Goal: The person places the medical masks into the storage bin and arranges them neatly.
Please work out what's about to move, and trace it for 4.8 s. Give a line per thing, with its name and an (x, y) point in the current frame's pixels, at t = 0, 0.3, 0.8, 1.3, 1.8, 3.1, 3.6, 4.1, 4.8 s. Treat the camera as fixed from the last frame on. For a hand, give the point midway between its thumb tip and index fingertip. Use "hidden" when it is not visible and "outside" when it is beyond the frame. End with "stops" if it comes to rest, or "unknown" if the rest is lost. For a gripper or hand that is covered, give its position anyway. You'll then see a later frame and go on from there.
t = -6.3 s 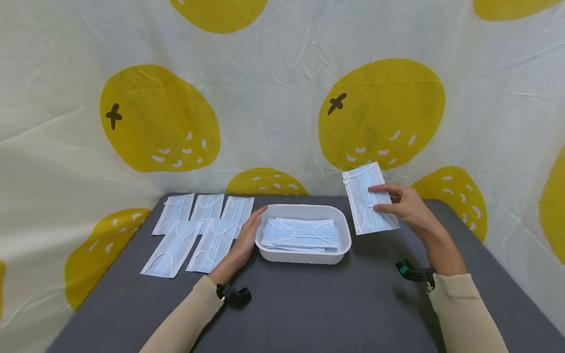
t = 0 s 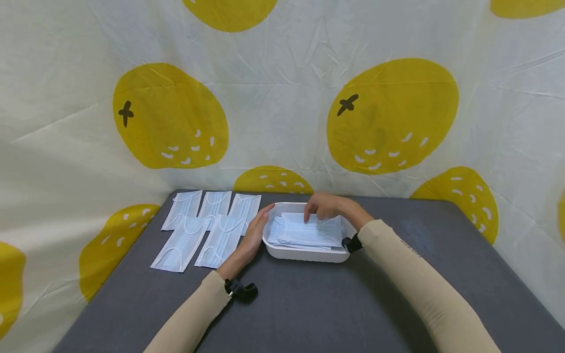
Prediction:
right hand: (321, 218) (321, 219) (319, 217) (319, 219) (321, 215) (344, 202) (342, 206) stops

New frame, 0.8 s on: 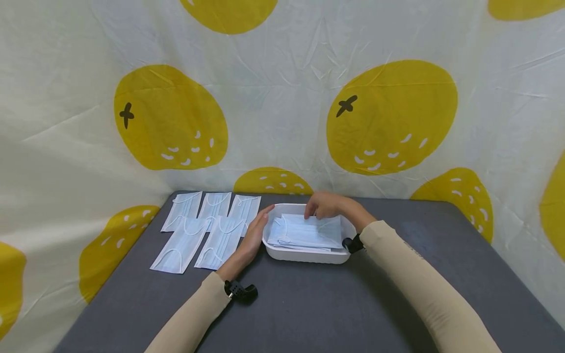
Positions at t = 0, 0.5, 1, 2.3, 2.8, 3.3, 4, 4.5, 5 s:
right hand: (319, 218) (318, 220) (320, 216) (344, 203) (341, 207) stops

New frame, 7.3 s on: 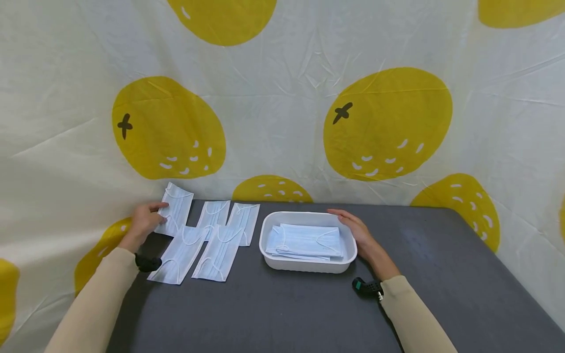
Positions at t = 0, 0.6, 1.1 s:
light blue medical mask: (174, 209) (177, 195) hidden
left hand: (169, 213) (171, 199) unknown

